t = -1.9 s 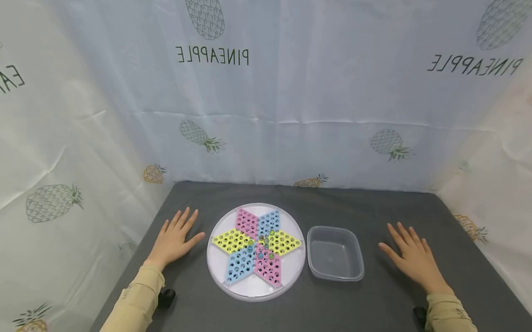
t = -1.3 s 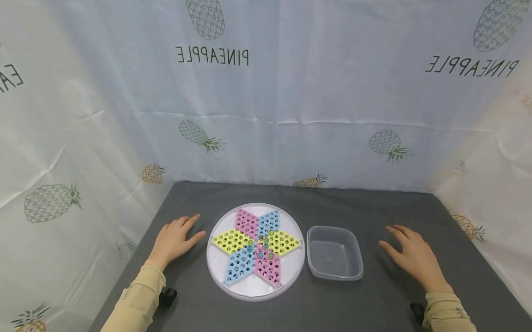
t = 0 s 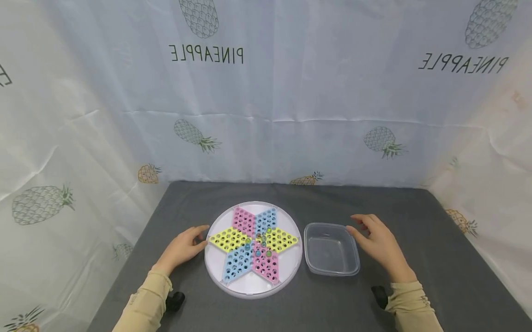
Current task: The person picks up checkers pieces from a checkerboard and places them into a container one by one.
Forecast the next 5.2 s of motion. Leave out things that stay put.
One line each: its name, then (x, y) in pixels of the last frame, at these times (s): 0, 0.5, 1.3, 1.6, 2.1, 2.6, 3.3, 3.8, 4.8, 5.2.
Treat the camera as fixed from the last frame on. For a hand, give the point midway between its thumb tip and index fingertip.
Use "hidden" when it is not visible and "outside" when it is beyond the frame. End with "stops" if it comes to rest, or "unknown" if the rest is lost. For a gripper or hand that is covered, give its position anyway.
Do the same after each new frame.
green glass marble: (269, 254) (269, 254) (269, 254) (269, 254) hidden hidden (269, 251) (269, 251) (266, 255) (278, 245)
right hand: (352, 226) (330, 225) (290, 235) (278, 237) (263, 249) (265, 253) (267, 256) (267, 256) (264, 260) (278, 250)

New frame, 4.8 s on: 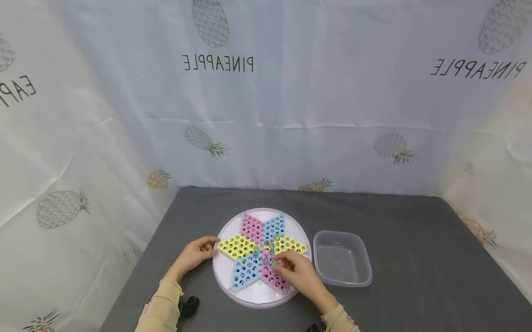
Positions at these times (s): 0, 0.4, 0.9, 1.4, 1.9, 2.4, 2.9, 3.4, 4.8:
green glass marble: (274, 263) (287, 253) (312, 244) (328, 244) (329, 240) (341, 258) (355, 279) stops
right hand: (273, 267) (287, 257) (312, 248) (328, 247) (329, 242) (328, 243) (327, 242) (326, 241) (280, 253)

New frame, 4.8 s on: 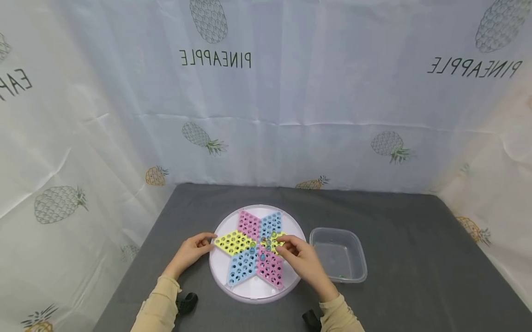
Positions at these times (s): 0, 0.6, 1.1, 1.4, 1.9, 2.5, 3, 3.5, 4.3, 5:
blue glass marble: (263, 257) (263, 257) (263, 255) (263, 256) (263, 256) (262, 254) (262, 248) (268, 243) (293, 233) (311, 231)
right hand: (277, 249) (266, 255) (262, 258) (262, 259) (261, 260) (260, 260) (261, 255) (268, 249) (297, 242) (322, 240)

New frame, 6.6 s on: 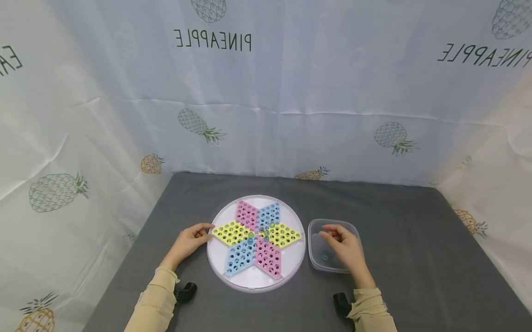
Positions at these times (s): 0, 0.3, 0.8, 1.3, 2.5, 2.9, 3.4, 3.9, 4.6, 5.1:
right hand: (323, 233) (325, 233) (326, 233) (323, 233) (286, 233) (270, 242) (265, 241) stops

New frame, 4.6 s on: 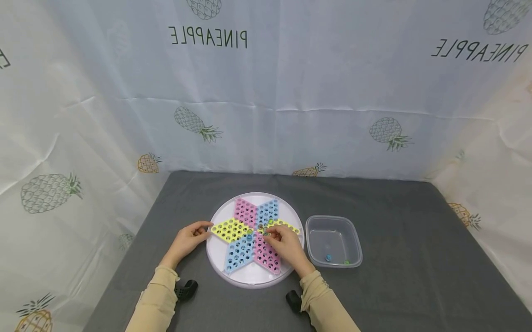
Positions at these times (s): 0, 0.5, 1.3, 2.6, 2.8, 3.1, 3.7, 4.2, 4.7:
blue glass marble: (265, 233) (266, 233) (266, 233) (266, 231) (268, 230) (276, 229) (292, 227) (306, 225) (314, 222)
right hand: (264, 239) (264, 239) (265, 239) (264, 237) (267, 236) (275, 235) (292, 232) (308, 229) (317, 227)

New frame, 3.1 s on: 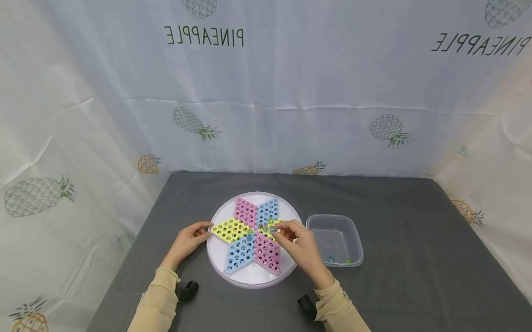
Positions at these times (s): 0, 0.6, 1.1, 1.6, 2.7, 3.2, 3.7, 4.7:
blue glass marble: (274, 230) (290, 227) (304, 225) (313, 222) (317, 224) (313, 244) stops
right hand: (274, 235) (292, 232) (308, 229) (317, 226) (320, 225) stops

